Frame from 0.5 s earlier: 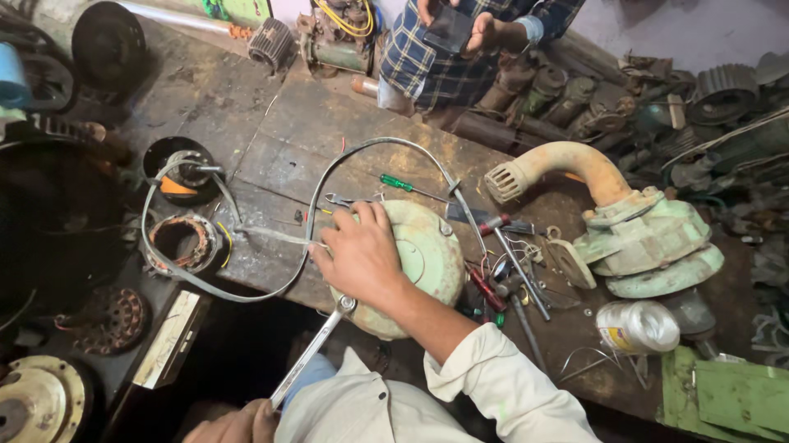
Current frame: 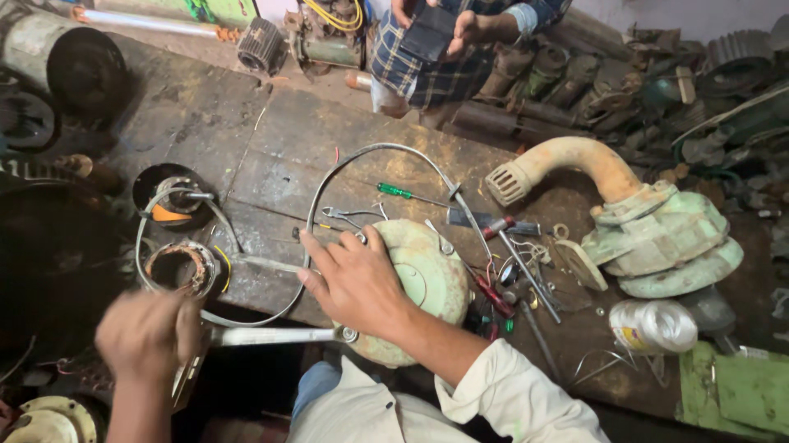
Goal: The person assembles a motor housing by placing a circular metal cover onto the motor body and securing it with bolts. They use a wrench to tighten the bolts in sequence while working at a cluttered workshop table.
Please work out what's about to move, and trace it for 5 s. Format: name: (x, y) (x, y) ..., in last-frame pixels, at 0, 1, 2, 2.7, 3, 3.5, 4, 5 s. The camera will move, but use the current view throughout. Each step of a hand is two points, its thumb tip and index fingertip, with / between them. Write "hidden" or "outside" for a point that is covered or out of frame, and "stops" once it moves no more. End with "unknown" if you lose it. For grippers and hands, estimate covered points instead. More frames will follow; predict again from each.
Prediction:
silver ring wrench: (269, 336) (265, 296) (323, 413) (309, 424) (309, 407) (280, 382) (288, 305) (324, 410)
left hand: (195, 290)/(194, 294) (266, 294)/(250, 299) (335, 429)/(329, 385) outside outside (219, 410)/(212, 419) (268, 263)/(243, 262) (319, 437)/(314, 432)
right hand: (304, 273)/(311, 241) (358, 265)/(359, 241) (353, 276)/(355, 249) (318, 270)/(336, 243) (310, 272)/(326, 262) (311, 270)/(325, 264) (317, 267)/(325, 259) (321, 272)/(332, 266)

